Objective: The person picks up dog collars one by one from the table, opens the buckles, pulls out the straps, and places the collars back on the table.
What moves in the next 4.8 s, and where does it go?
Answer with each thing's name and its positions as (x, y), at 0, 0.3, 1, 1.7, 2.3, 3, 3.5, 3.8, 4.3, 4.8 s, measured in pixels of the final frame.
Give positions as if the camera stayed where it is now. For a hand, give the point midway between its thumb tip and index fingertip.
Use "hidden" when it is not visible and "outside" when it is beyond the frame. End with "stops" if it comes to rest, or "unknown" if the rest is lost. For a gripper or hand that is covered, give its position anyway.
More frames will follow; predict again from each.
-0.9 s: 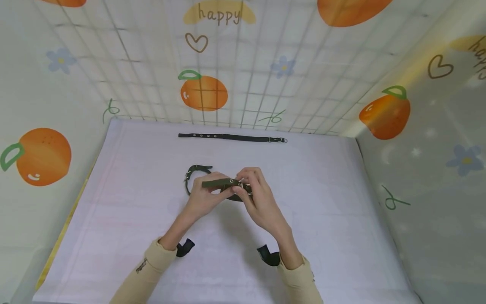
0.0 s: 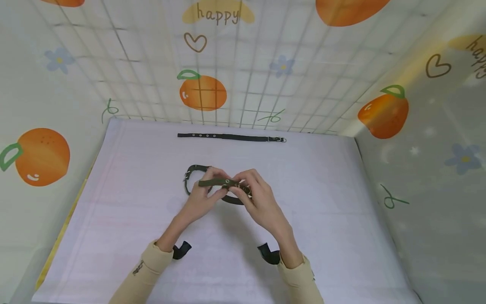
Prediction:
olive green dog collar: (232, 187) (231, 188) (234, 189) (235, 194) (233, 195) (228, 196) (226, 192) (227, 192) stops
left hand: (242, 180) (226, 166) (243, 181) (249, 187) (244, 183) stops
right hand: (248, 185) (247, 187) (248, 188) (250, 182) (255, 177) (249, 177) (249, 179) (247, 181) stops

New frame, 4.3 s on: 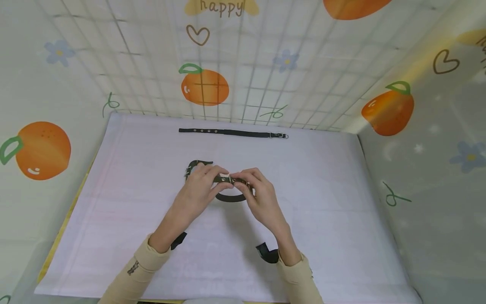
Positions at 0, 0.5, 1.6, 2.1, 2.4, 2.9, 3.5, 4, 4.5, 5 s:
olive green dog collar: (232, 187) (232, 186) (228, 195) (231, 204) (233, 205) (232, 204) stops

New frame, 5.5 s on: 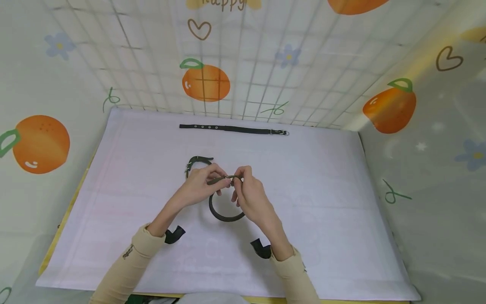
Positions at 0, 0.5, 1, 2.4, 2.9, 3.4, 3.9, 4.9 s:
olive green dog collar: (227, 198) (227, 198) (225, 200) (225, 200) (235, 191) (233, 186) stops
right hand: (249, 177) (244, 181) (251, 180) (257, 177) (253, 176) (247, 182) (250, 179) (260, 174)

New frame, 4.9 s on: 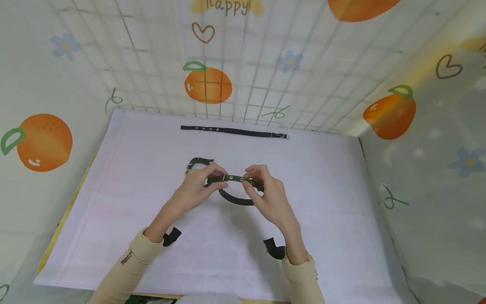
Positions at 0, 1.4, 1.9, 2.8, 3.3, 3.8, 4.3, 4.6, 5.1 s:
olive green dog collar: (235, 186) (245, 178) (246, 178) (232, 166) (224, 160) (234, 151) (238, 143) stops
left hand: (244, 180) (236, 167) (230, 165) (198, 145) (190, 147) (199, 142) (204, 135) stops
right hand: (260, 177) (255, 174) (259, 177) (278, 179) (295, 169) (303, 152) (305, 147) (306, 146) (310, 145)

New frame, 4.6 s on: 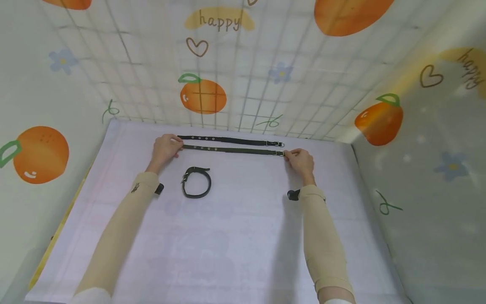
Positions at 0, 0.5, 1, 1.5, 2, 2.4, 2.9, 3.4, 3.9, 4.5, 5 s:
olive green dog collar: (196, 182) (196, 182) (196, 182) (196, 182) (197, 184) (203, 179) (212, 181) (220, 186) (227, 187) stops
left hand: (200, 143) (198, 143) (196, 146) (204, 165) (206, 172) (212, 167) (222, 170) (232, 177) stops
right hand: (301, 153) (304, 152) (295, 149) (251, 161) (226, 180) (232, 175) (241, 174) (235, 177) (241, 181) (238, 186) (239, 184)

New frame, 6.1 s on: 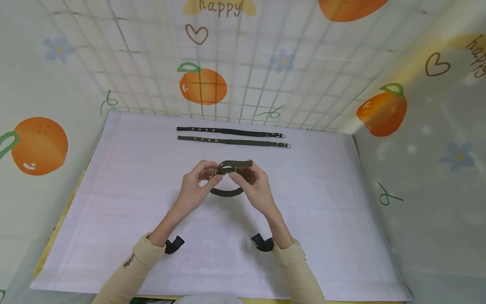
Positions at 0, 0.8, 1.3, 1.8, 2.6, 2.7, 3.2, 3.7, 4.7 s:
olive green dog collar: (228, 177) (224, 179) (223, 179) (220, 178) (218, 180) (218, 180) (220, 180) (224, 182) (225, 182)
left hand: (237, 171) (244, 175) (244, 175) (241, 171) (239, 168) (239, 168) (240, 173) (237, 170) (229, 179)

